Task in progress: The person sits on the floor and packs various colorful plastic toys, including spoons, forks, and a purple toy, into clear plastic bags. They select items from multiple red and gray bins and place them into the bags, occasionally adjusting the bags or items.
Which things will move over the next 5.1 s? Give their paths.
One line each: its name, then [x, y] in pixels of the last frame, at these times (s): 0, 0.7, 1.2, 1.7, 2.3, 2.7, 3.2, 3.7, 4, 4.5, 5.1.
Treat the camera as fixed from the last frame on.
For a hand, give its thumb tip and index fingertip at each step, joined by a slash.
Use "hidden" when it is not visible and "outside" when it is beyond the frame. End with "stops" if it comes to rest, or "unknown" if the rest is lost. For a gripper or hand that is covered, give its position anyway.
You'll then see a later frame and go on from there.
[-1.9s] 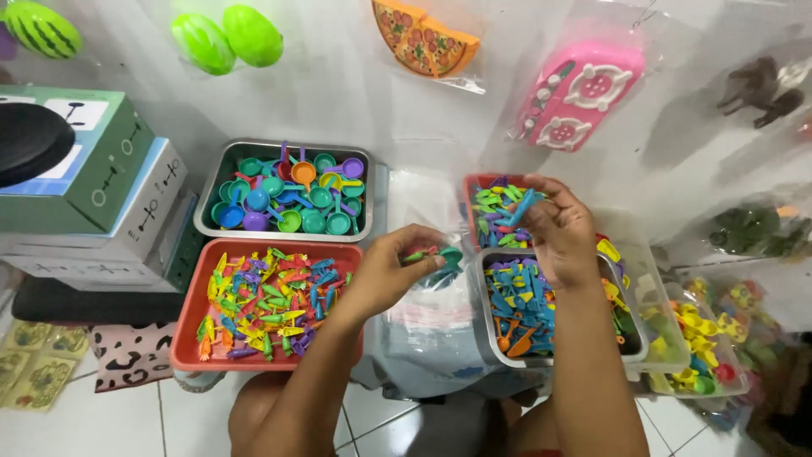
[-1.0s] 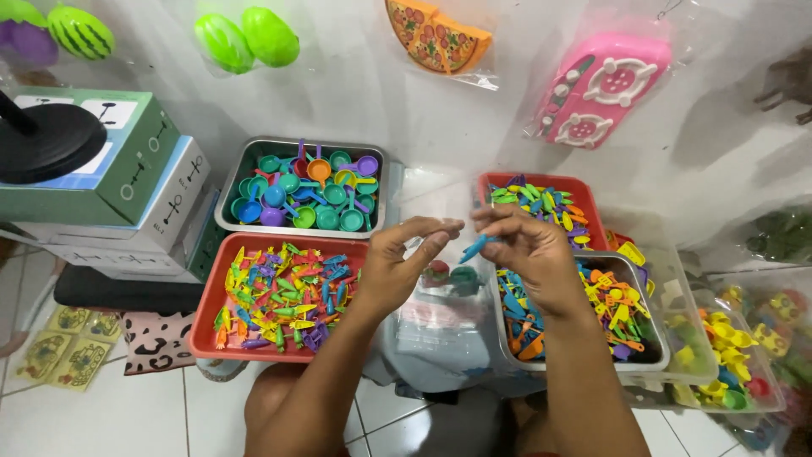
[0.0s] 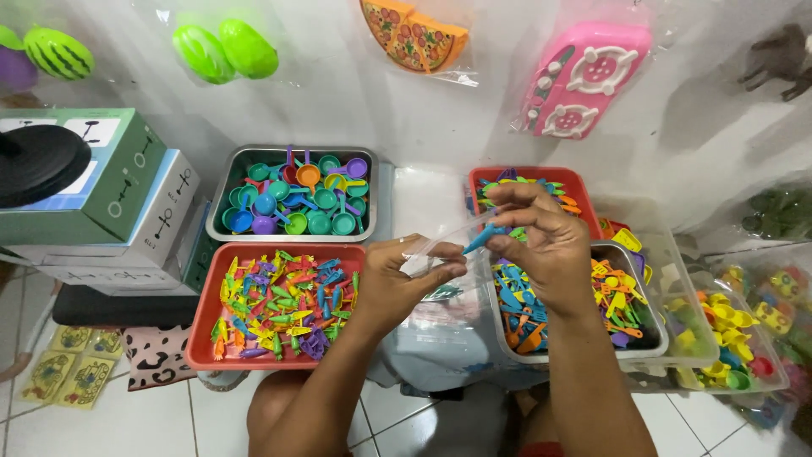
blue toy tongs: [483, 237] [478, 248] [463, 232] [471, 220] [475, 230] [478, 235] [474, 243] [480, 236] [477, 230] [475, 228] [469, 234]
left hand: [463, 269]/[459, 254] [461, 257]/[465, 247] [440, 242]/[445, 228] [453, 259]/[455, 247] [458, 262]/[458, 250] [461, 276]/[462, 260] [454, 274]/[456, 258] stops
right hand: [484, 242]/[490, 224] [489, 245]/[492, 237] [465, 242]/[466, 227] [478, 229]/[476, 215] [485, 220]/[481, 216] [483, 224]/[483, 221] [482, 225]/[476, 216] [487, 224]/[486, 223] [487, 217]/[478, 217] [488, 212]/[479, 210] [476, 221]/[474, 219]

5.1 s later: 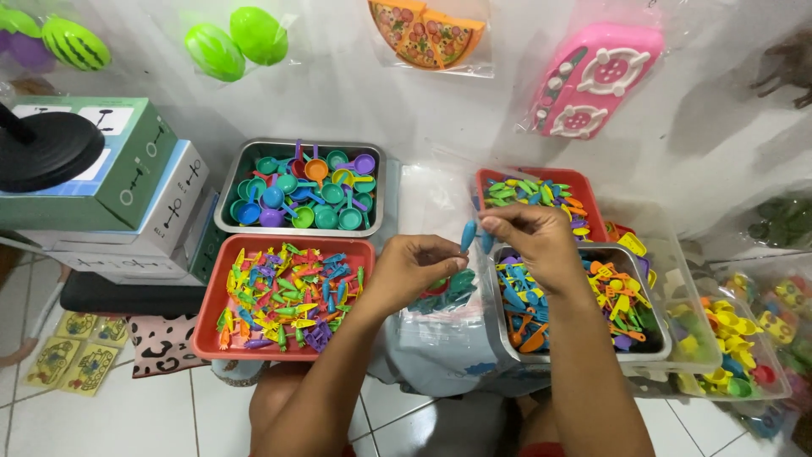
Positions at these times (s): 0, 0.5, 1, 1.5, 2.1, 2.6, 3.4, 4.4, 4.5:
blue toy tongs: [477, 232] [476, 234] [473, 227] [476, 225] [463, 249] [467, 247] [467, 258] [467, 252] [468, 250]
left hand: [459, 269]/[464, 254] [456, 269]/[461, 254] [462, 273]/[462, 248] [456, 277]/[461, 249] [456, 282]/[459, 254] [458, 272]/[451, 245] [461, 275]/[454, 252] [457, 252]/[452, 237] [459, 255]/[453, 237]
right hand: [484, 219]/[482, 217] [490, 224]/[489, 207] [490, 232]/[491, 220] [503, 211]/[500, 213] [475, 245]/[473, 233] [476, 233]/[473, 226] [465, 250]/[463, 235] [476, 238]/[473, 234] [473, 237]/[470, 235]

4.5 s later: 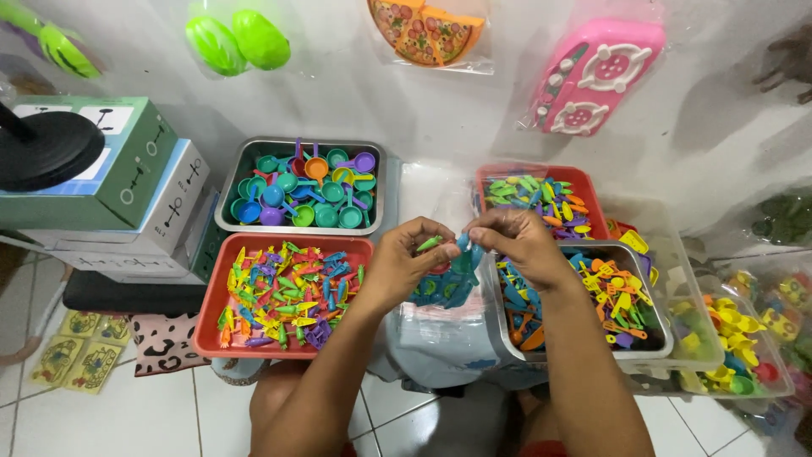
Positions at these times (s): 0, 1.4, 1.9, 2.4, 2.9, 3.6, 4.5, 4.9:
clear bag of teal, red and green toys: [448, 272] [460, 251] [439, 244] [424, 237] [429, 240] [455, 215] [449, 218] [467, 239]
blue toy tongs: [468, 249] [474, 254] [443, 245] [432, 235] [437, 236] [470, 198] [461, 197] hidden
left hand: [459, 254]/[453, 236] [452, 240]/[462, 230] [415, 213]/[421, 205] [387, 208]/[389, 205] [374, 201]/[381, 203] [448, 236]/[440, 214] [447, 246]/[442, 233] [448, 269]/[446, 247]
right hand: [473, 236]/[470, 234] [489, 219]/[480, 213] [477, 229]/[473, 215] [448, 246]/[456, 225] [451, 244]/[454, 236] [474, 241]/[513, 167] [469, 228]/[483, 228] [502, 229]/[518, 160]

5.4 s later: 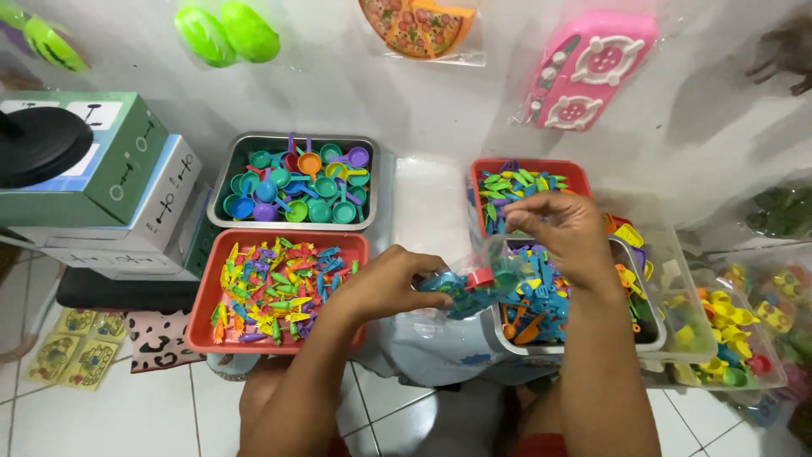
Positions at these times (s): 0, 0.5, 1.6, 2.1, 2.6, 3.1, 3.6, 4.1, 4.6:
clear bag of teal, red and green toys: [472, 284] [477, 283] [445, 236] [431, 269] [430, 270] [442, 266] [423, 270] [173, 435] outside
left hand: [443, 304]/[444, 283] [439, 299]/[442, 286] [400, 209]/[397, 204] [422, 234]/[416, 212] [417, 251]/[414, 222] [413, 258]/[408, 206] [430, 316]/[400, 241] [201, 433]/[188, 423] outside
right hand: [511, 217]/[510, 210] [491, 244]/[486, 218] [439, 245]/[451, 223] [419, 286]/[430, 265] [426, 286]/[438, 271] [438, 279]/[446, 264] [432, 278]/[445, 262] [406, 337]/[385, 286] [515, 319]/[498, 318]

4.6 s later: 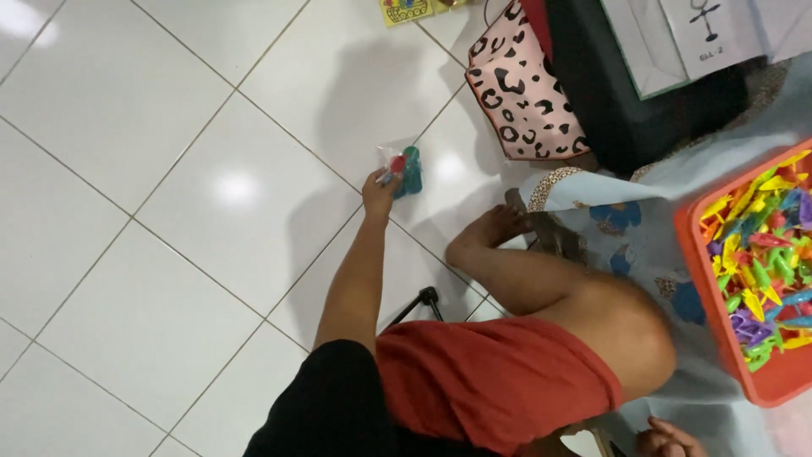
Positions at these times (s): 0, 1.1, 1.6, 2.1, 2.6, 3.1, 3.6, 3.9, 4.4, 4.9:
clear bag of teal, red and green toys: [403, 169] [399, 150] [418, 147] stops
empty clear plastic bag: hidden hidden hidden hidden hidden [796, 396] outside outside outside outside
left hand: [398, 180]/[387, 169] [404, 183]/[388, 154] [403, 177]/[371, 145] [590, 122]/[589, 78] outside outside outside outside outside outside
right hand: [667, 441]/[654, 416] [498, 194]/[501, 194] [604, 396]/[608, 378] [704, 417]/[714, 400] outside [772, 394]/[780, 390] outside outside outside outside

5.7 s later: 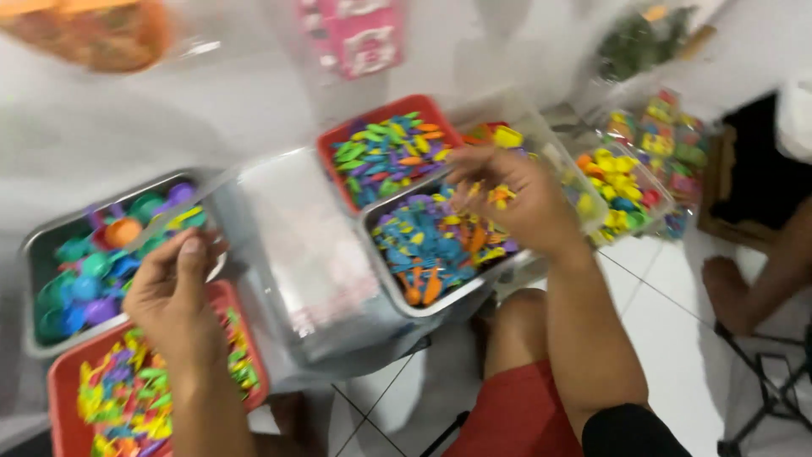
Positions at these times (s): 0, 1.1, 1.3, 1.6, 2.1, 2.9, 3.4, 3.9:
empty clear plastic bag: [193, 228] [237, 249] [251, 260] [274, 251] [283, 256] [291, 260] [298, 261] [290, 272]
purple toy stove: hidden [465, 157] [384, 173] [355, 179] [323, 207] [315, 200] [316, 205] [309, 219]
left hand: [192, 246]/[190, 235] [242, 250]/[237, 238] [242, 251]/[238, 239] [247, 243]/[245, 230] [274, 245]/[268, 229] [283, 253]/[284, 231] [283, 248]/[287, 230] [276, 245]/[283, 228]
right hand: [465, 199]/[455, 161] [499, 122]/[457, 141] [394, 166]/[385, 151] [362, 182]/[367, 152] [337, 209]/[342, 181] [326, 197]/[334, 167] [326, 202]/[321, 172] [313, 218]/[302, 165]

